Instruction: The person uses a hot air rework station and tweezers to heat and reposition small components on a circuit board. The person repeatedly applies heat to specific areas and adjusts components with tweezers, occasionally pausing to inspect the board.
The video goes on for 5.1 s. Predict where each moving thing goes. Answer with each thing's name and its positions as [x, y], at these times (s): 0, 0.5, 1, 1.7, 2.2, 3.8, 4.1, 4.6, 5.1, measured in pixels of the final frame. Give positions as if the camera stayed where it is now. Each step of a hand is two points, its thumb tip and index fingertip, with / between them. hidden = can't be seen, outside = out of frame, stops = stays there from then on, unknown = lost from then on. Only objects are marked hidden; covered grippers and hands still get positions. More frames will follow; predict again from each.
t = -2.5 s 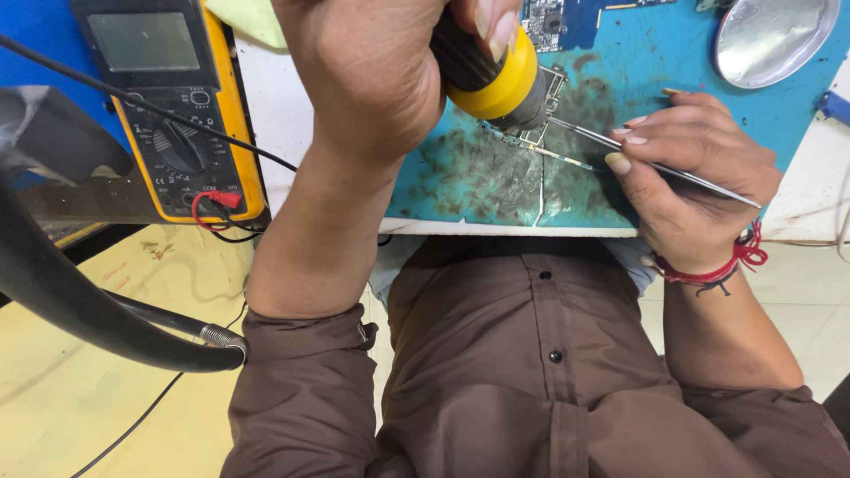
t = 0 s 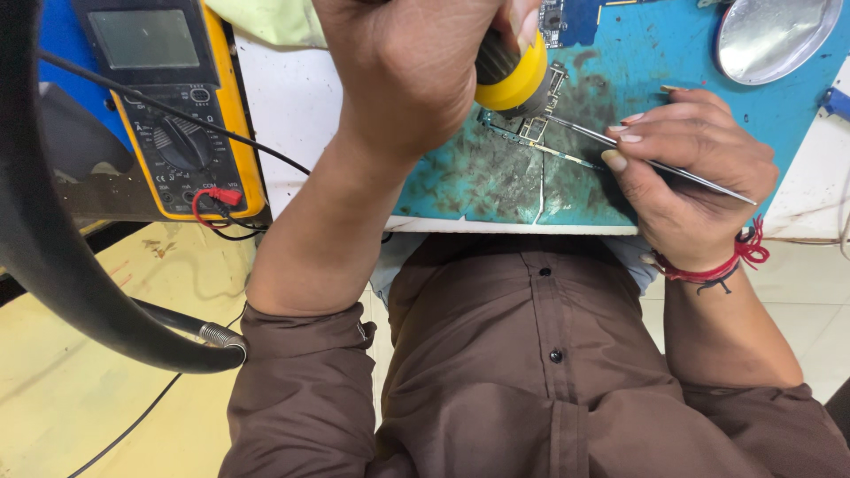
black and yellow hot air gun: hidden hidden hidden [519, 80] [518, 79] [446, 86] [201, 269] outside [32, 175]
metal tweezers: [652, 161] [650, 161] [653, 160] [652, 159] [651, 158] [645, 161] [645, 173] [641, 187] [645, 174]
right hand: [612, 150]/[627, 144] [611, 149]/[626, 144] [611, 149]/[627, 143] [611, 148]/[627, 142] [610, 148]/[627, 143] [609, 153]/[621, 145] [604, 162]/[620, 157] [605, 178]/[616, 171] [602, 168]/[615, 162]

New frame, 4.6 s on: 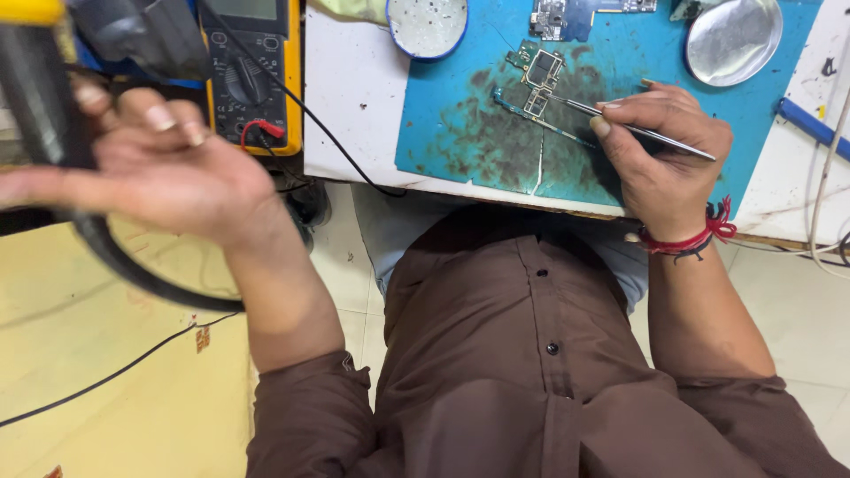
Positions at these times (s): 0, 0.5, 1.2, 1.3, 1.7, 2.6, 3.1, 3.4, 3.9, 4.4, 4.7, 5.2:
black and yellow hot air gun: [37, 73] [132, 62] [132, 69] stops
metal tweezers: [632, 129] [636, 119] [637, 111] [637, 109] [636, 111] [635, 108] [638, 111] [640, 109] [650, 103] [646, 100] [636, 108] [636, 108]
left hand: [14, 202]/[84, 96] [163, 160]/[216, 107] [514, 149]/[504, 143] [517, 152]/[508, 149] [522, 151]/[513, 145] [523, 150]/[515, 142] [523, 153]/[516, 145] [524, 152]/[515, 146] [520, 156]/[511, 150] [516, 159]/[506, 159] [518, 157]/[510, 152] [528, 142]/[521, 129]
right hand: [601, 122]/[611, 114] [600, 116]/[610, 108] [606, 108]/[614, 100] [610, 111]/[617, 100] [605, 111]/[614, 94] [603, 107]/[615, 93] [605, 110]/[616, 96] [608, 108]/[622, 96] [622, 100]/[640, 83] [615, 98]/[637, 78] [606, 111]/[625, 91] [609, 106]/[623, 92]

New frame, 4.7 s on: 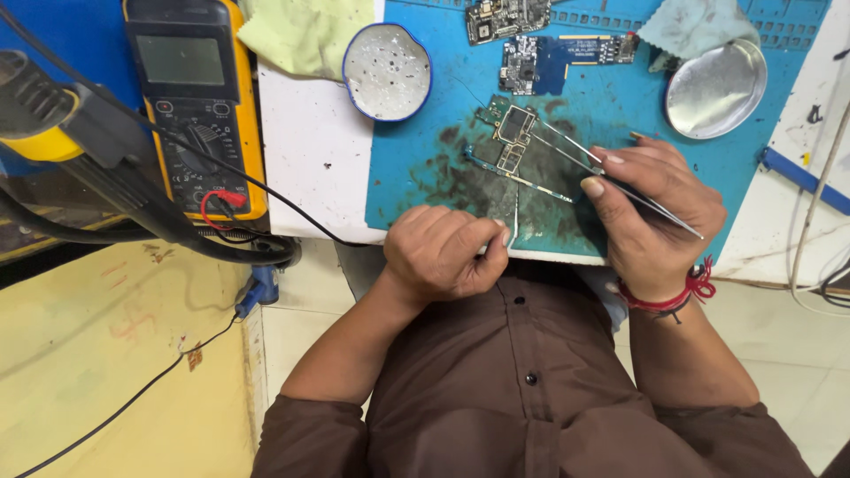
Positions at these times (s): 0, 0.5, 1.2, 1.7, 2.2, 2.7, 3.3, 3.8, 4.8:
metal tweezers: [619, 183] [620, 183] [621, 182] [622, 182] [622, 181] [620, 179] [637, 178] [636, 181] [617, 226]
round blue tin of flux paste: [386, 72] [386, 72] [386, 72] [386, 72] [386, 72] [386, 72] [386, 72] [386, 72] [482, 171]
left hand: [500, 227]/[492, 226] [510, 212]/[503, 201] [515, 209]/[506, 200] [516, 208]/[504, 201] [516, 210]/[505, 206] [515, 211]/[504, 207] [478, 193]/[476, 148] [473, 183]/[458, 138] [512, 198]/[452, 131]
right hand: [589, 184]/[608, 166] [592, 177]/[606, 165] [591, 174]/[605, 162] [591, 174]/[605, 162] [589, 174]/[604, 162] [590, 173]/[605, 160] [610, 171]/[627, 155] [608, 173]/[624, 157] [592, 219]/[619, 208]

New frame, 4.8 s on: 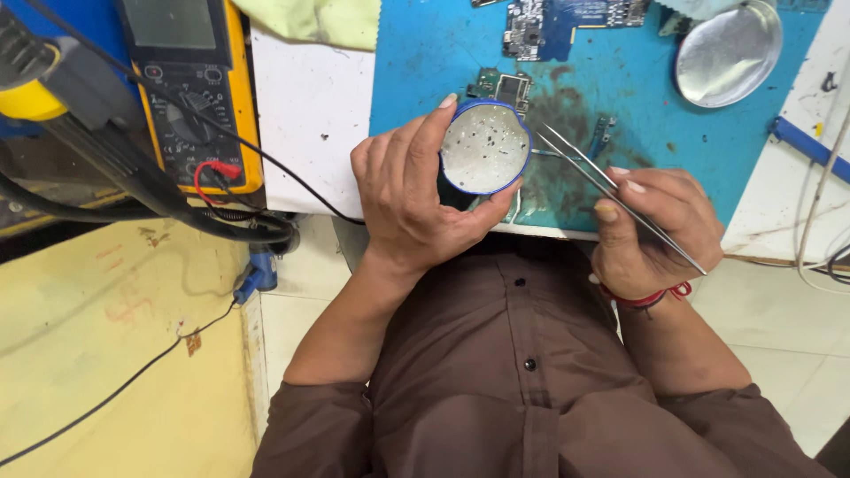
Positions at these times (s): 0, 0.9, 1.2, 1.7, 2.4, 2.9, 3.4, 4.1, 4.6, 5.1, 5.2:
metal tweezers: [624, 202] [608, 205] [629, 193] [635, 142] [637, 139] [638, 140] [640, 145] [635, 146] stops
round blue tin of flux paste: [483, 147] [483, 147] [472, 142] [386, 42] stops
left hand: [514, 175]/[451, 102] [513, 174]/[447, 103] [502, 168]/[431, 93] [442, 104]/[377, 41] [482, 142]/[478, 121] [481, 143]/[479, 126] stops
right hand: [598, 195]/[626, 183] [579, 196]/[604, 193] [609, 187]/[629, 179] [608, 136]/[624, 123] [607, 132]/[623, 119] [610, 132]/[626, 123] [609, 136]/[626, 129] [600, 138]/[617, 131] stops

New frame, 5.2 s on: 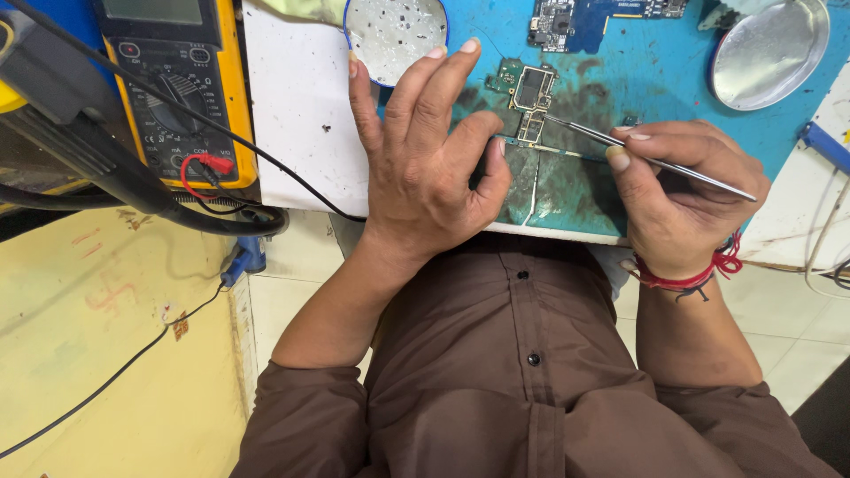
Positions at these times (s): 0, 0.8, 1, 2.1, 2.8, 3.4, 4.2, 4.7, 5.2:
metal tweezers: [651, 158] [654, 160] [640, 179] [618, 188] [614, 185] [642, 169] stops
round blue tin of flux paste: [394, 33] [402, 51] [469, 102] [492, 114] [494, 113] [425, 58] [427, 49] stops
left hand: [489, 144]/[489, 135] [473, 68]/outside [521, 127]/[431, 30] [522, 151]/[454, 75] [524, 151]/[456, 75] [471, 95]/[373, 13] [488, 125]/[472, 100] [485, 127]/[474, 105] [484, 127]/[473, 108]
right hand: [616, 147]/[632, 140] [623, 160]/[652, 144] [607, 174]/[641, 161] [585, 175]/[616, 176] [580, 176]/[611, 173] [606, 160]/[630, 155] [610, 155]/[630, 156] [608, 156]/[629, 153] [615, 157]/[631, 159]

